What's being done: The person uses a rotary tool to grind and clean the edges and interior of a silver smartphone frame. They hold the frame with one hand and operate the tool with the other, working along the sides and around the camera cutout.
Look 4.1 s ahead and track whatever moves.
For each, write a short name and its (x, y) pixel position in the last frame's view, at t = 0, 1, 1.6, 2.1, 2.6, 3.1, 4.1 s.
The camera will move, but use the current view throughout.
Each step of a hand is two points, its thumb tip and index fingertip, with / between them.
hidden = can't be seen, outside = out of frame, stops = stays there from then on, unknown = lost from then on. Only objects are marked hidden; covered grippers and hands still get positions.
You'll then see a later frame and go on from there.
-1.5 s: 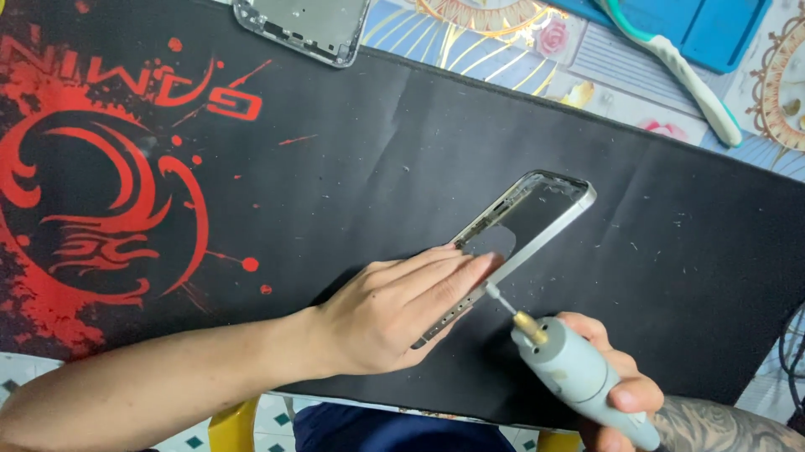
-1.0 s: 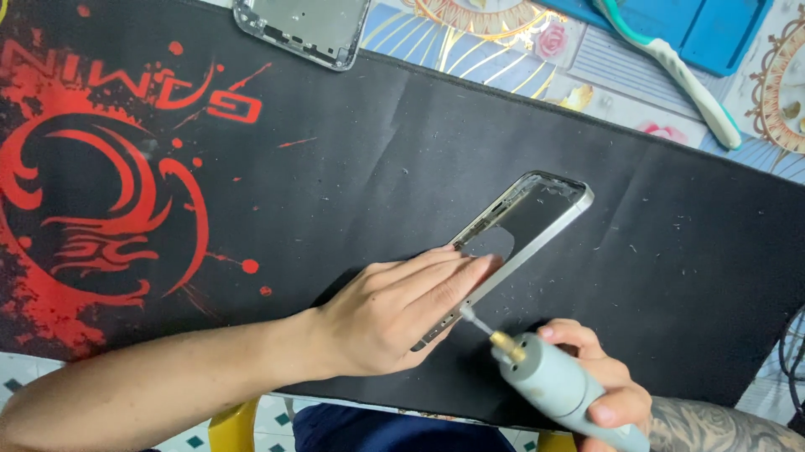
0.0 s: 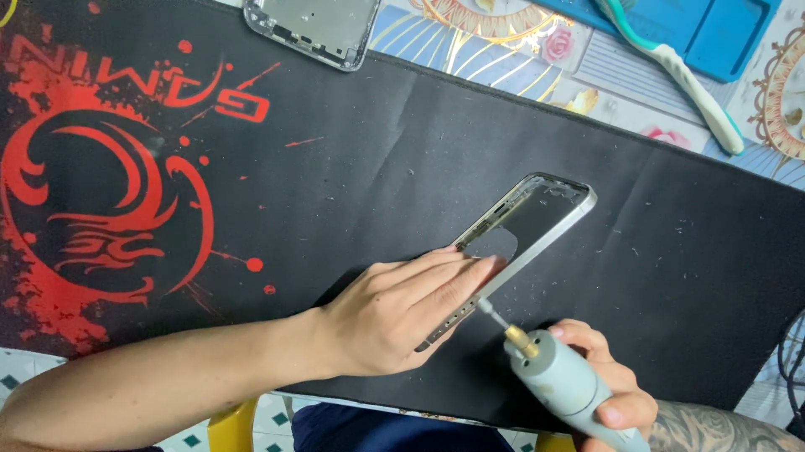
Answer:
silver smartphone frame: (507, 256) (500, 261) (501, 261) (498, 259) (498, 278) (521, 280) (502, 271)
gray rotary tool: (565, 379) (572, 380) (571, 379) (559, 385) (593, 386) (560, 414) (580, 375)
left hand: (466, 307)/(486, 264) (462, 307)/(483, 266) (461, 307)/(485, 266) (459, 306)/(482, 266) (462, 316)/(486, 282) (476, 323)/(505, 286) (475, 304)/(496, 269)
right hand: (596, 441)/(604, 412) (594, 449)/(606, 412) (588, 449)/(600, 417) (586, 449)/(598, 416) (582, 442)/(630, 427) outside/(567, 424) (586, 441)/(610, 410)

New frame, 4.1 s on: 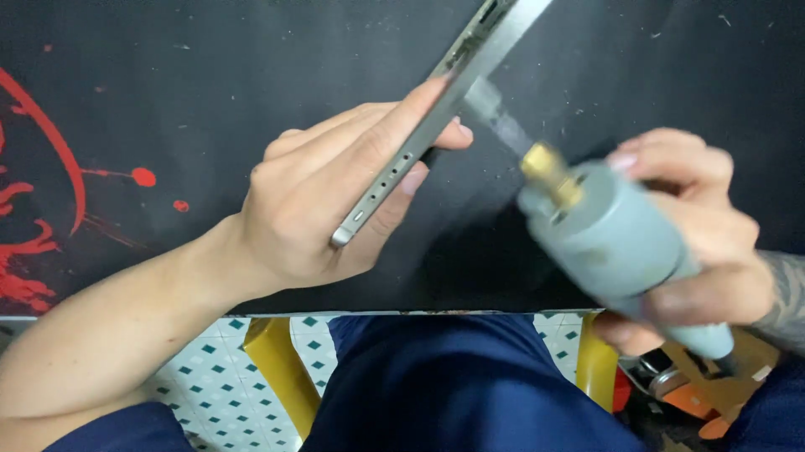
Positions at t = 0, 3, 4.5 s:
silver smartphone frame: (450, 94) (458, 121) (453, 113)
gray rotary tool: (616, 245) (642, 218) (638, 221)
left hand: (415, 164)/(438, 92) (417, 176)/(416, 107) (405, 165)/(416, 89)
right hand: (626, 336)/(667, 289) (660, 272)/(592, 179) (655, 296)/(581, 184)

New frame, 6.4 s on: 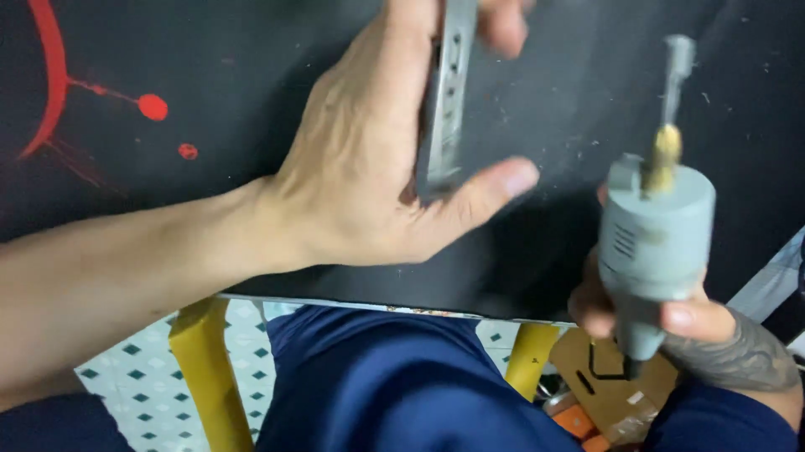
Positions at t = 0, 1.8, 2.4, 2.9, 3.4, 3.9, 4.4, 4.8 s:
silver smartphone frame: (453, 44) (561, 119) (584, 97) (552, 117) (534, 119) (540, 116) (538, 119) (547, 111)
gray rotary tool: (654, 239) (719, 252) (657, 259) (649, 249) (636, 238) (658, 227) (642, 236) (614, 252)
left hand: (522, 171)/(495, 34) (476, 142)/(547, 92) (516, 236)/(568, 83) (478, 183)/(563, 78) (436, 188)/(541, 94) (441, 178)/(547, 95) (441, 176)/(544, 96) (461, 188)/(543, 93)
right hand: (666, 311)/(613, 193) (752, 329)/(630, 269) (650, 355)/(689, 332) (646, 339)/(683, 319) (630, 320)/(669, 304) (633, 315)/(672, 293) (620, 318)/(663, 299) (614, 320)/(646, 307)

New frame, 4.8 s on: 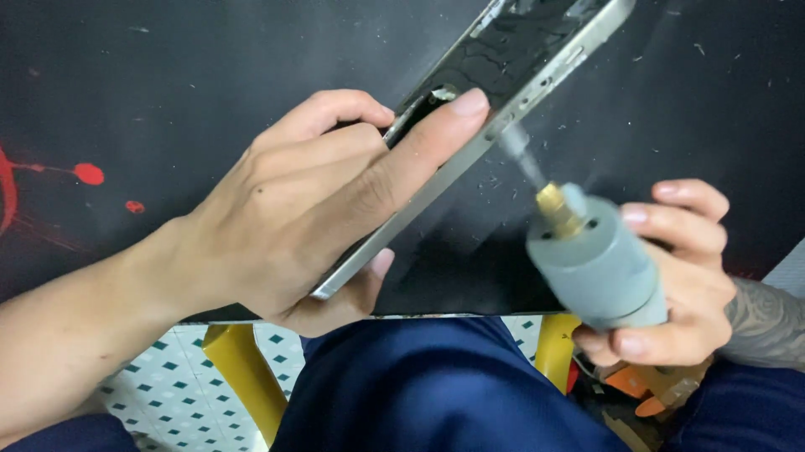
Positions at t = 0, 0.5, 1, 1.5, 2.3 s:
gray rotary tool: (597, 261) (609, 254) (610, 252) (620, 249) (630, 240)
left hand: (387, 235)/(454, 124) (370, 221)/(459, 121) (378, 219)/(457, 119) (377, 227)/(453, 123) (377, 228)/(454, 120)
right hand: (600, 338)/(631, 327) (611, 333)/(641, 320) (602, 332)/(634, 324) (601, 333)/(635, 324) (606, 334)/(641, 312)

